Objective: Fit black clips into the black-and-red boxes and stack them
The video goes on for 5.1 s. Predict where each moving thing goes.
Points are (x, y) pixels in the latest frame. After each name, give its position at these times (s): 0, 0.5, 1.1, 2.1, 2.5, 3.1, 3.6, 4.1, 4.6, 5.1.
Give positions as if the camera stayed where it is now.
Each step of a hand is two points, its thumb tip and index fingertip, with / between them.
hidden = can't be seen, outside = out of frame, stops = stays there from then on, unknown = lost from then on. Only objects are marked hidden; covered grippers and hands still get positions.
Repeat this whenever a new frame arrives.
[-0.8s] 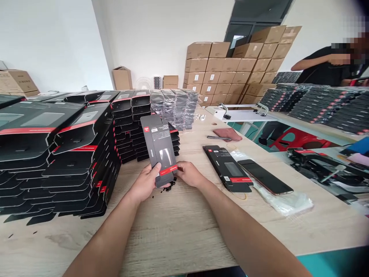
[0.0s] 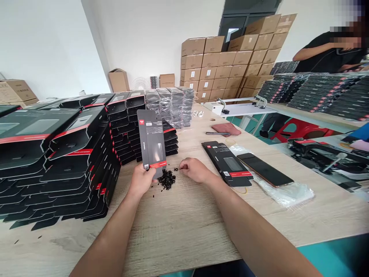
black-and-red box: (152, 143) (140, 140) (150, 140) (155, 181) (162, 190) (174, 180) (170, 186) (165, 193) (161, 205) (165, 206)
left hand: (156, 169)/(158, 166) (159, 162)/(160, 160) (164, 164)/(168, 162) (155, 161)/(169, 163) (166, 170)/(175, 178) (167, 166)/(169, 177) (163, 164)/(163, 160) (159, 161)/(156, 153) (164, 167)/(167, 161) (168, 173)/(168, 159)
right hand: (182, 170)/(179, 171) (184, 168)/(182, 169) (169, 165)/(167, 167) (175, 156)/(175, 152) (188, 144)/(181, 153) (173, 156)/(170, 157) (170, 160)/(172, 150) (169, 162)/(166, 154) (174, 158)/(173, 157) (175, 160)/(177, 164)

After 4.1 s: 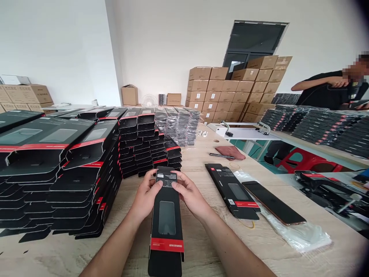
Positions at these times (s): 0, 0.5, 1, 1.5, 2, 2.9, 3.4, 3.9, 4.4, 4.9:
black-and-red box: (167, 218) (161, 231) (164, 234) (161, 231) (165, 193) (172, 140) stops
black-and-red box: (232, 190) (232, 190) (232, 190) (232, 190) (232, 190) (232, 190) (235, 181) (163, 163) (158, 162) (156, 157)
left hand: (163, 181)/(160, 171) (168, 189)/(171, 182) (171, 195)/(172, 180) (168, 189)/(169, 177) (146, 170)/(141, 163) (159, 182)/(153, 167) (162, 180)/(167, 180) (169, 189)/(171, 183) (160, 186)/(164, 184) (165, 182)/(166, 179)
right hand: (173, 183)/(170, 174) (178, 180)/(177, 177) (179, 182)/(181, 186) (182, 179)/(171, 182) (176, 190)/(170, 175) unknown

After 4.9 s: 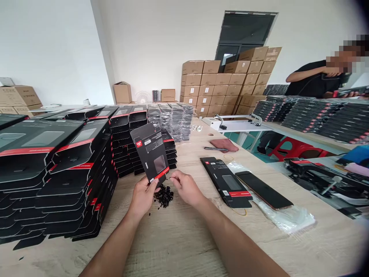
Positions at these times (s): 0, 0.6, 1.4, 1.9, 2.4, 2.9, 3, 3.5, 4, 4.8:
black-and-red box: (150, 154) (151, 153) (153, 210) (155, 216) (162, 186) (165, 211) (165, 213) (157, 226) (161, 227) (162, 217)
left hand: (160, 178)/(162, 174) (159, 177)/(163, 176) (155, 178)/(172, 190) (155, 178)/(179, 199) (159, 176)/(163, 180) (160, 178)/(152, 166) (160, 177)/(156, 167) (164, 183)/(166, 181) (167, 188)/(167, 175) (159, 177)/(159, 172)
right hand: (173, 179)/(171, 181) (162, 182)/(157, 179) (173, 178)/(171, 161) (178, 183)/(170, 185) (168, 183)/(163, 181) (170, 179)/(170, 164) (169, 180)/(167, 166) (172, 178)/(171, 175) (176, 178)/(177, 181) (174, 175)/(166, 167)

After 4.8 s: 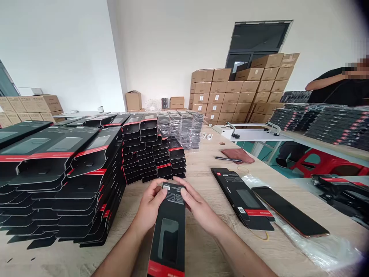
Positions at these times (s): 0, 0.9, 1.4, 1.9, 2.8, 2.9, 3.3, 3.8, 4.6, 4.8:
black-and-red box: (169, 232) (174, 140) stops
black-and-red box: (242, 198) (242, 198) (246, 197) (168, 168) (160, 162) (160, 164) (154, 163) (166, 167) (157, 207) (162, 223)
left hand: (167, 187)/(167, 182) (165, 190)/(161, 174) (166, 189)/(174, 190) (173, 195)/(175, 190) (169, 192)/(170, 188) (170, 192)/(171, 188) (169, 194)/(170, 187) (170, 196)/(175, 195) (156, 183)/(174, 188) (171, 197)/(183, 204)

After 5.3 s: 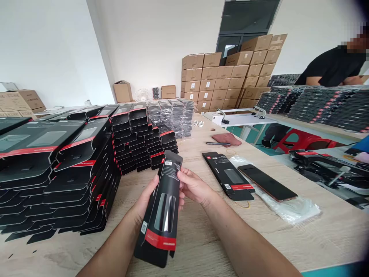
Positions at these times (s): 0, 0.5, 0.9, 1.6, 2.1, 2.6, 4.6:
black-and-red box: (161, 209) (161, 192) (169, 204) (158, 221) (159, 227) (160, 221) (167, 125)
left hand: (157, 173)/(178, 187) (151, 169)/(154, 168) (162, 176)/(154, 161) (165, 181)/(168, 174) (166, 185)/(165, 167) (161, 178)/(162, 169) (164, 182)/(168, 172)
right hand: (177, 172)/(173, 177) (163, 190)/(158, 188) (170, 174)/(172, 159) (174, 173)/(175, 173) (175, 175)/(176, 177) (172, 173)/(162, 169) (231, 172)/(245, 175)

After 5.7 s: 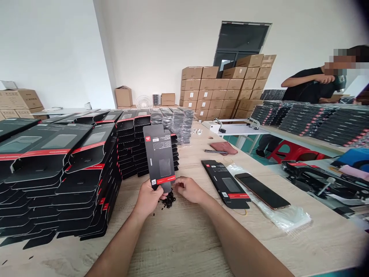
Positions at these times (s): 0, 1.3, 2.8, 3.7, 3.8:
black-and-red box: (160, 158) (154, 154) (157, 198) (167, 219) (176, 210)
left hand: (164, 187)/(165, 184) (160, 179)/(161, 175) (153, 177)/(169, 177) (164, 182)/(185, 199) unknown
right hand: (175, 189)/(170, 189) (183, 192)/(178, 189) (166, 195)/(172, 199) (182, 179)/(176, 182) (181, 174)/(177, 174)

